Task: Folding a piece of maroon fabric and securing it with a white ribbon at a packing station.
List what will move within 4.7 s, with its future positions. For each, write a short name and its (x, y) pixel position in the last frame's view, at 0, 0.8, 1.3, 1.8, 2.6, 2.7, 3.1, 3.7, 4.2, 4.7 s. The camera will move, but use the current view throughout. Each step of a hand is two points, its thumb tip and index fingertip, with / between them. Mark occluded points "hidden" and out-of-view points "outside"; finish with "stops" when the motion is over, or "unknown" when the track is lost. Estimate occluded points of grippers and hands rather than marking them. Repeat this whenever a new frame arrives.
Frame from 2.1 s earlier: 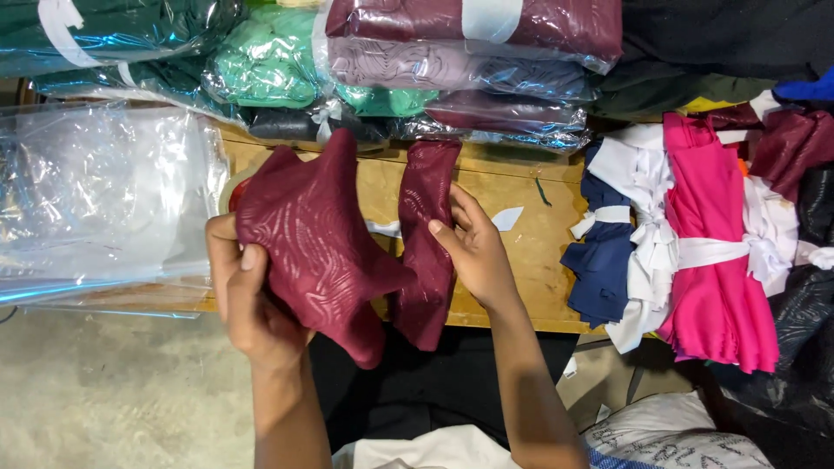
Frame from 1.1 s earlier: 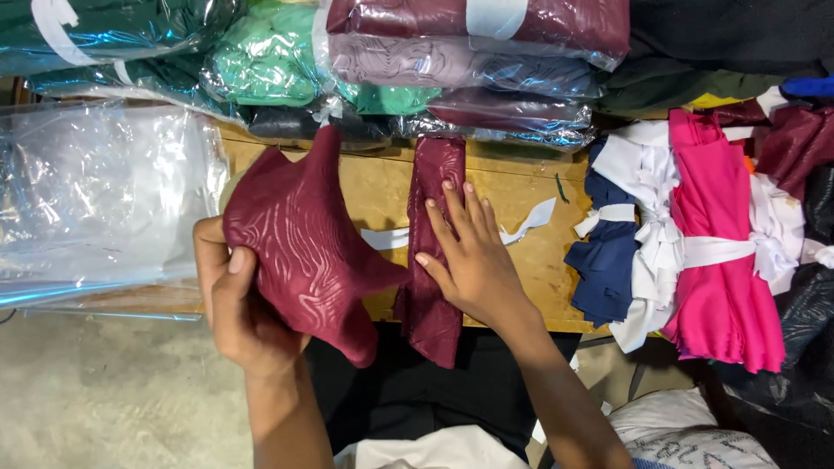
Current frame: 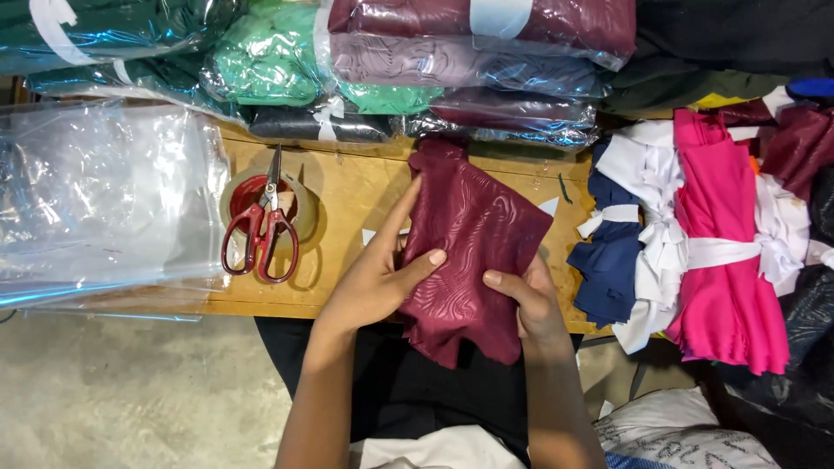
large maroon patterned fabric piece: (469, 261) (460, 256) (463, 251) (455, 245) (453, 248) (453, 249) (453, 249) (441, 252) (469, 267) (474, 283)
left hand: (434, 237)/(408, 167) (441, 266)/(413, 194) (445, 271)/(421, 216) (456, 253)/(456, 238) (441, 248)/(452, 248) (438, 248)/(452, 249) (437, 245)/(444, 247) (386, 231)/(393, 207) (377, 263)/(385, 240) (467, 264)/(474, 180)
right hand: (486, 275)/(493, 235) (473, 254)/(481, 215) (505, 241)/(497, 235) (461, 259)/(459, 248) (471, 248)/(475, 242) (473, 247)/(475, 242) (460, 275)/(449, 258) (478, 245)/(489, 240) (559, 245)/(571, 232) (506, 255)/(509, 238)

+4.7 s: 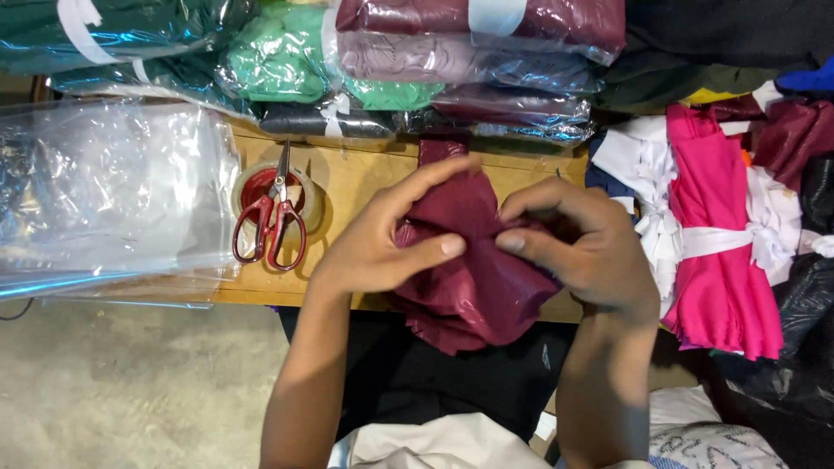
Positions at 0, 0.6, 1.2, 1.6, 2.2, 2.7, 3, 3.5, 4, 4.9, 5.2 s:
large maroon patterned fabric piece: (472, 263) (449, 215) (470, 234) (459, 258) (492, 212) (504, 203) (480, 223) (468, 216) (470, 227) (476, 220) (476, 229)
left hand: (464, 242)/(470, 165) (400, 181)/(387, 168) (387, 202)/(370, 136) (392, 221)/(388, 221) (366, 210)/(365, 157) (367, 183)/(381, 157) (328, 204)/(358, 223) (350, 201)/(376, 185) (373, 208)/(371, 130) (400, 218)/(403, 157) (399, 213)/(395, 177)
right hand: (501, 238)/(504, 222) (541, 231)/(540, 211) (580, 205)/(578, 195) (595, 231)/(551, 215) (598, 229)/(629, 191) (621, 217)/(633, 200) (598, 240)/(604, 243) (569, 228)/(573, 211) (563, 216)/(585, 167) (534, 243)/(542, 210) (532, 249)/(541, 213)

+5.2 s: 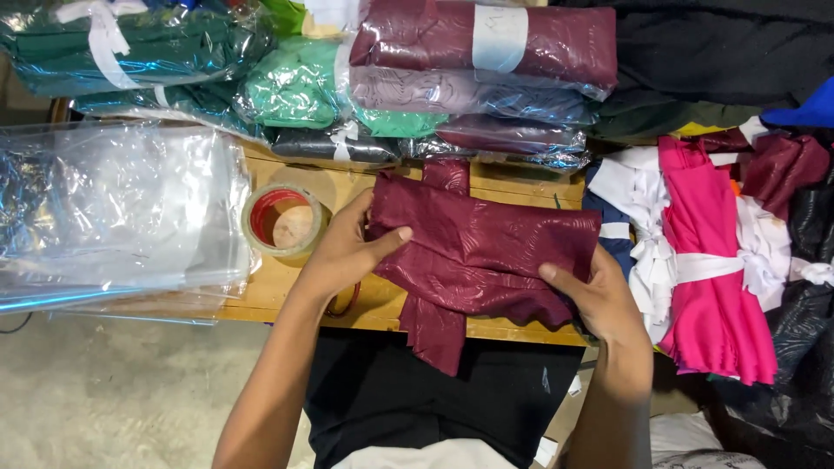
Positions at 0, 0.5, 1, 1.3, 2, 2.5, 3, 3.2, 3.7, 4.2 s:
large maroon patterned fabric piece: (482, 250) (464, 279) (454, 280) (449, 266) (446, 272) (454, 270) (462, 261) (465, 262) (465, 281) (517, 297)
left hand: (409, 233)/(407, 198) (364, 252)/(352, 242) (354, 261)/(357, 223) (351, 253)/(351, 221) (327, 239)/(343, 237) (378, 275)/(382, 241) (377, 281)/(383, 238) (370, 272)/(378, 249) (357, 294)/(366, 296) (407, 334)/(401, 338)
right hand: (536, 271)/(545, 236) (586, 279)/(580, 256) (571, 283)/(571, 260) (552, 267)/(549, 244) (555, 259)/(544, 237) (538, 280)/(553, 227) (558, 282)/(559, 258) (571, 272)/(569, 254) (592, 298)/(575, 267) (590, 253)/(617, 211)

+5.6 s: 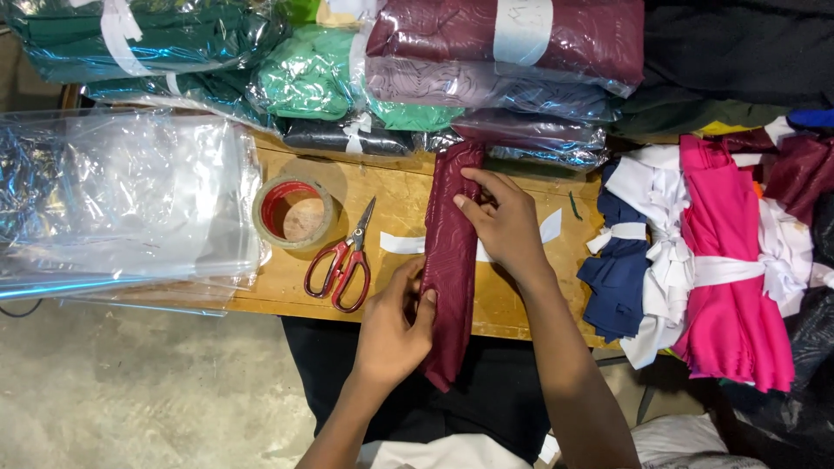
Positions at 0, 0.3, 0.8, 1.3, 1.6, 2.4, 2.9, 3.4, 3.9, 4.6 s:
large maroon patterned fabric piece: (451, 261) (452, 262) (456, 260) (460, 256) (460, 256) (460, 256) (460, 256) (470, 260) stops
white ribbon: (410, 245) (410, 245) (410, 245) (499, 246) (495, 247) (494, 246) (436, 229) (475, 225) (503, 247) (501, 251)
left hand: (432, 294)/(427, 259) (441, 299)/(432, 260) (445, 298)/(441, 270) (406, 270)/(412, 251) (396, 271)/(401, 249) (405, 250)/(398, 244) (462, 228)/(451, 232) (475, 225)/(475, 225) (441, 235)/(447, 222) (458, 275)/(443, 257)
right hand: (457, 196)/(458, 171) (461, 196)/(461, 170) (435, 234)/(439, 192) (424, 280)/(428, 243) (423, 288)/(420, 248) (514, 256)/(521, 247) (494, 230)/(498, 246) (495, 214)/(484, 220) (527, 234)/(534, 212) (472, 278)/(490, 275)

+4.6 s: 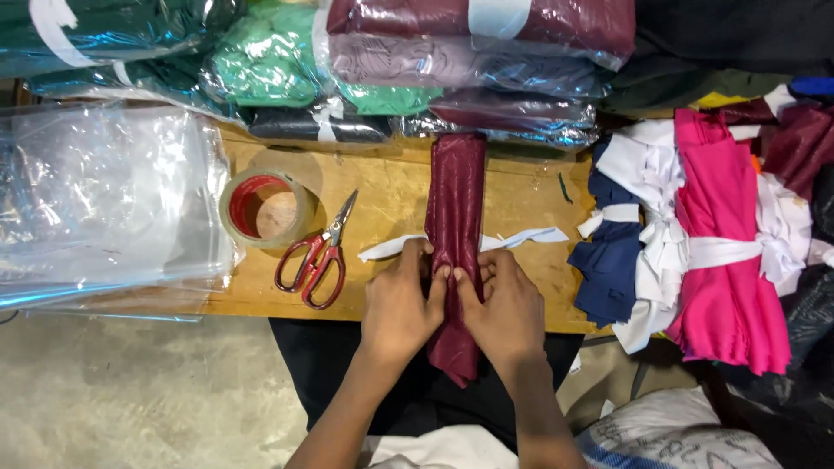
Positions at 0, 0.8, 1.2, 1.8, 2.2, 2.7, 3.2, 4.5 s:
white ribbon: (489, 242) (489, 242) (490, 243) (473, 241) (479, 215) (477, 225) (475, 228) (461, 235)
left hand: (445, 269)/(429, 251) (443, 269)/(446, 258) (396, 249)/(396, 233) (466, 242)/(466, 236) (469, 237)/(471, 218) (471, 240)/(475, 193) (468, 237)/(465, 228) (457, 222)/(450, 231)
right hand: (461, 271)/(480, 266) (479, 277)/(484, 254) (527, 244)/(528, 240) (496, 247)/(480, 224) (489, 223)/(480, 215) (475, 233)/(484, 216) (479, 229)/(473, 222) (481, 234)/(477, 234)

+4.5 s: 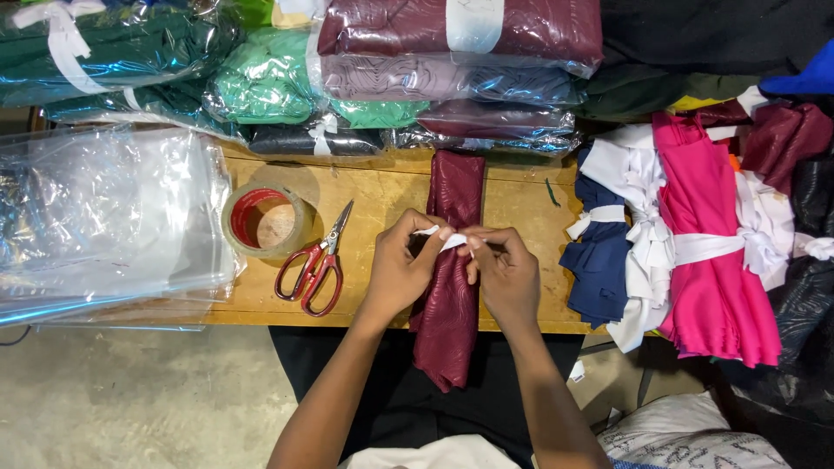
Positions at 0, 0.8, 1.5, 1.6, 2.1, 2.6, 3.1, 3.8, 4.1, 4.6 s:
large maroon patterned fabric piece: (451, 270) (453, 271) (434, 265) (435, 267) (434, 263) (439, 264) (436, 267) (458, 267) stops
white ribbon: (453, 241) (456, 255) (444, 247) (436, 245) (441, 251) (449, 246) (442, 247) (464, 259) (463, 260) (465, 251)
left hand: (448, 229)/(442, 237) (441, 225)/(441, 231) (438, 227)/(451, 215) (429, 217)/(447, 207) (436, 195)/(433, 204) (439, 230)/(443, 199) (413, 245)/(425, 238) (460, 268)/(462, 266) (460, 256)/(464, 249) (461, 249)/(463, 243)
right hand: (473, 240)/(469, 241) (497, 229)/(499, 236) (456, 256)/(445, 237) (459, 253)/(444, 241) (463, 272)/(449, 282) (462, 257)/(462, 244) (455, 264)/(462, 263) (475, 263)/(481, 279) (473, 257)/(478, 283) (482, 245)/(479, 238)

